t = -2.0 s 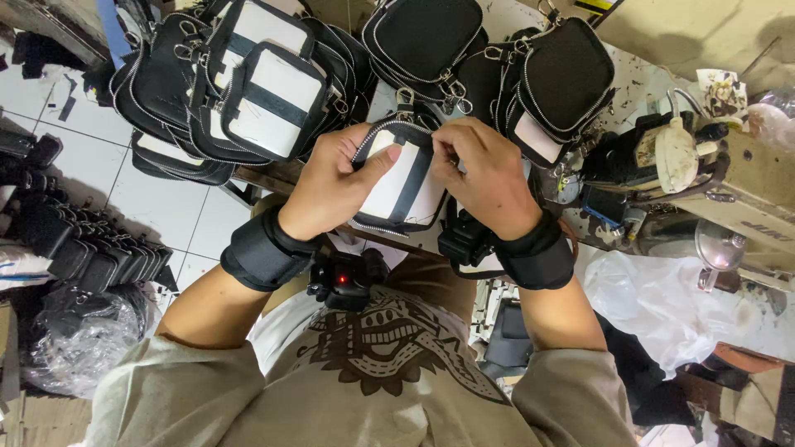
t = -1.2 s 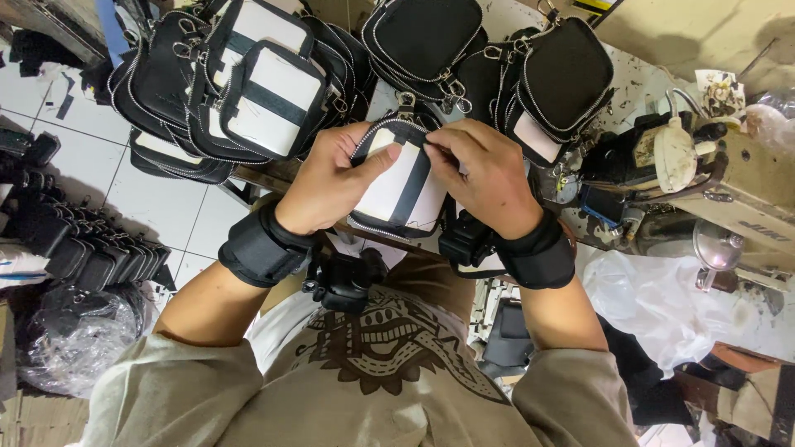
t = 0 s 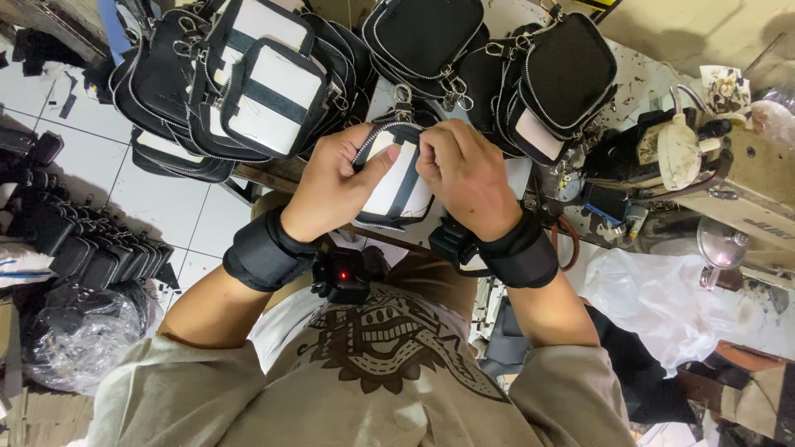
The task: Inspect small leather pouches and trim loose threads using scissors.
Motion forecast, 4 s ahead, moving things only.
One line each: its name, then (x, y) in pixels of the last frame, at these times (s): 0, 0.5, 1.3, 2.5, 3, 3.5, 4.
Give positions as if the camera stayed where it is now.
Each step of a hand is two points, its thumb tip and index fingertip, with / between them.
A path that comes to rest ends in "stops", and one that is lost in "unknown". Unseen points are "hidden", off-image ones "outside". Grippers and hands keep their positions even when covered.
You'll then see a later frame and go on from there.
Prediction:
left hand: (399, 142)/(406, 149) (381, 131)/(390, 121) (394, 142)/(402, 127) (384, 141)/(393, 129) (383, 138)/(392, 131) (379, 135)/(385, 119) (386, 147)/(390, 147)
right hand: (434, 137)/(428, 149) (470, 137)/(469, 127) (451, 141)/(443, 145) (450, 138)/(447, 137) (457, 139)/(453, 136) (454, 136)/(452, 128) (425, 140)/(431, 143)

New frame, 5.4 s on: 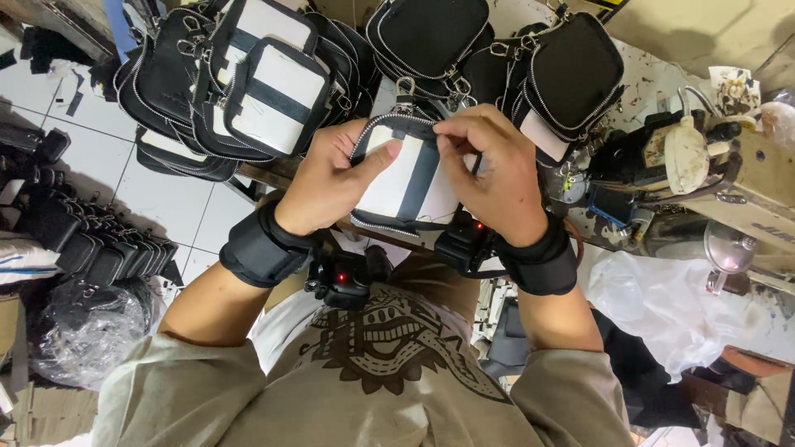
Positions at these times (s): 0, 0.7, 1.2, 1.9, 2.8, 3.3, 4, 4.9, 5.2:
left hand: (402, 138)/(416, 136) (397, 143)/(400, 164) (392, 148)/(397, 165) (397, 141)/(408, 156) (400, 141)/(410, 150) (402, 154)/(404, 170) (400, 143)/(409, 156) (392, 150)/(402, 159) (392, 148)/(405, 156)
right hand: (447, 136)/(435, 128) (439, 140)/(435, 146) (432, 138)/(428, 147) (436, 139)/(433, 157) (431, 146)/(427, 148) (430, 137)/(424, 144) (435, 141)/(434, 144) (444, 141)/(437, 137) (436, 138)/(430, 139)

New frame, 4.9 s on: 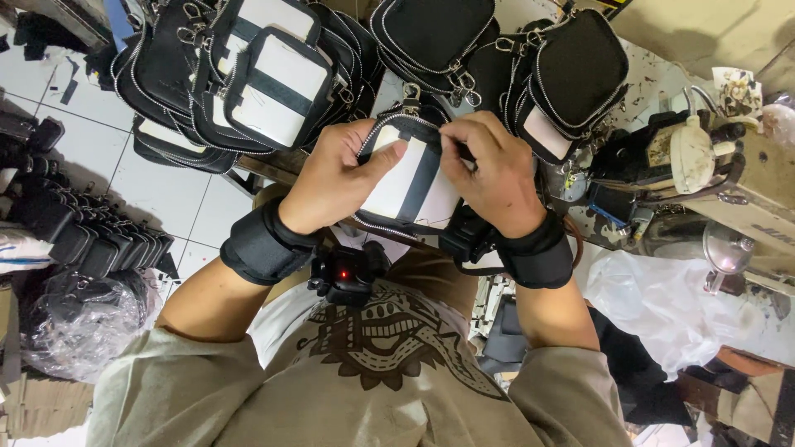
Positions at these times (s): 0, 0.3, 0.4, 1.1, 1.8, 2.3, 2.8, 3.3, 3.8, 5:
black zippered leather pouch with white striped inner panel: (409, 175) (408, 173) (409, 174) (414, 174) (433, 133) (418, 91) (406, 157) (407, 165) (407, 169) (406, 173)
left hand: (396, 144)/(406, 153) (396, 142)/(409, 151) (404, 135)/(417, 143) (408, 138)/(419, 139) (392, 120)/(373, 69) (395, 136)/(401, 121) (400, 145)/(410, 124) (401, 161)/(411, 145) (397, 150)/(407, 128) (402, 155)/(411, 134)
right hand: (449, 136)/(442, 131) (441, 133)/(435, 133) (451, 134)/(447, 130) (450, 138)/(457, 125) (487, 112)/(481, 118) (491, 121)/(522, 89) (457, 127)/(450, 102) (447, 132)/(438, 123) (469, 133)/(464, 130) (447, 136)/(442, 140)

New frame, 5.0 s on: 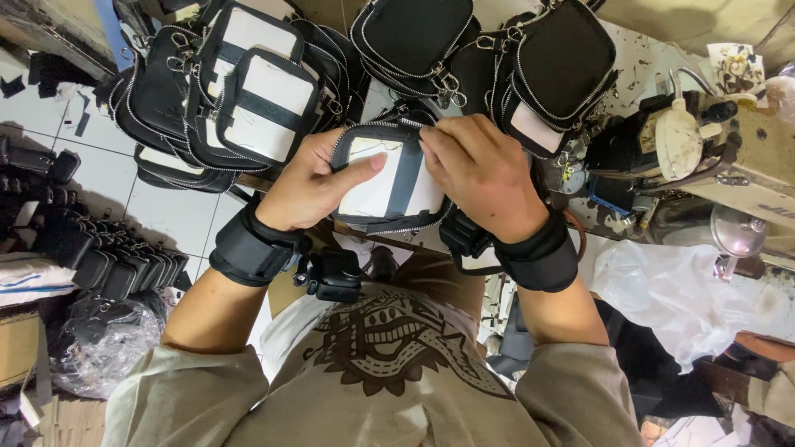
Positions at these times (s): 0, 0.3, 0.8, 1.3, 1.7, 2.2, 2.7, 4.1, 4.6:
right hand: (426, 138)/(422, 142) (433, 134)/(429, 140) (429, 137)/(424, 143) (426, 142)/(425, 153) (439, 139)/(429, 135) (433, 136)/(434, 142) (433, 139)/(427, 144) (438, 135)/(437, 133) (419, 146)/(412, 136)

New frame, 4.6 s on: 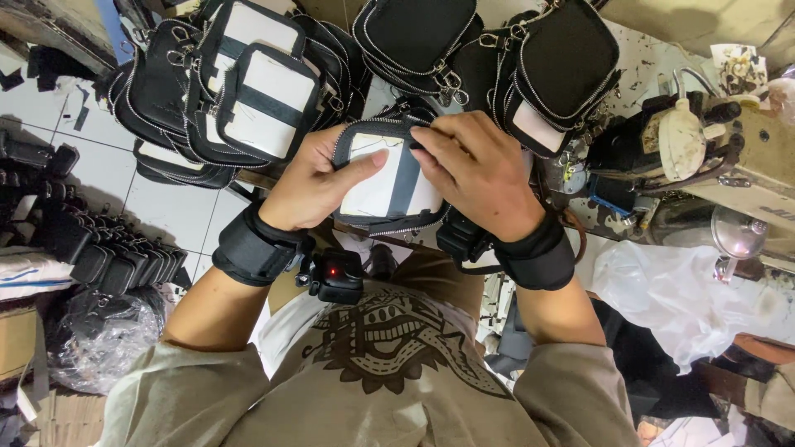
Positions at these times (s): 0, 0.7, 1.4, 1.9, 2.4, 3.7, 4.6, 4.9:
black zippered leather pouch with white striped inner panel: (390, 175) (386, 172) (391, 169) (389, 168) (390, 166) (387, 167) (392, 156) (381, 113)
left hand: (386, 157)/(392, 139) (385, 160)/(394, 148) (386, 153)/(395, 138) (388, 160)/(396, 159) (392, 161)/(396, 159) (384, 161)/(389, 162) (386, 156)/(396, 149) (404, 155)/(422, 141)
right hand: (421, 144)/(414, 134) (419, 138)/(416, 145) (428, 139)/(419, 127) (423, 132)/(418, 134) (419, 136)/(410, 132) (422, 133)/(414, 132) (428, 134)/(425, 133) (431, 123)/(433, 139)

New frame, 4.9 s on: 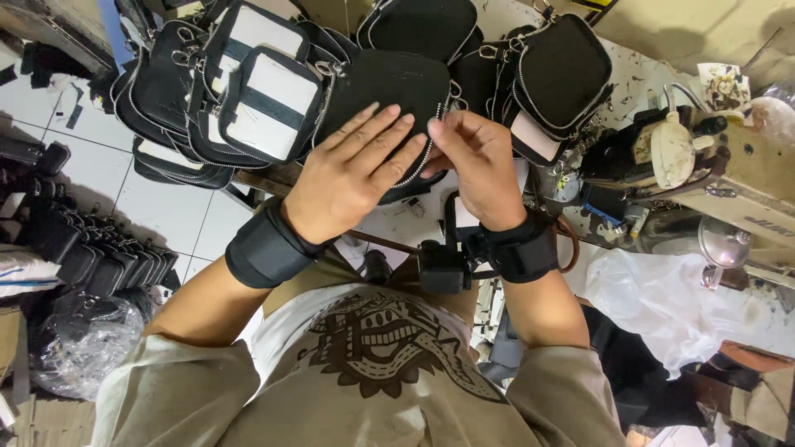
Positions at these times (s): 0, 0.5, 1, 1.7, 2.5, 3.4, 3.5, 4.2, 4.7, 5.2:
black zippered leather pouch with white striped inner panel: (385, 114) (419, 110) (403, 87) (397, 89) (403, 103) (402, 113) (403, 116) (393, 78) outside outside
large scissors with reddish-brown handles: (543, 216) (543, 216) (543, 216) (540, 221) (548, 246) (482, 206) (481, 209) (525, 204) (563, 235) (558, 223)
left hand: (408, 155)/(425, 142) (380, 136)/(345, 90) (388, 137)/(390, 130) (377, 132)/(330, 174) (388, 145)/(398, 125) (384, 143)/(393, 124) (386, 142)/(394, 124) (383, 105)/(393, 83) (395, 11)/outside (420, 8)/(422, 13)
right hand: (433, 125)/(434, 141) (452, 127)/(450, 134) (456, 149)/(476, 117) (542, 241)/(568, 223) (541, 268)/(557, 233) (494, 230)/(484, 193) (493, 231)/(481, 192) (517, 231)/(525, 190) (555, 255)/(570, 225) (550, 249)/(561, 218)

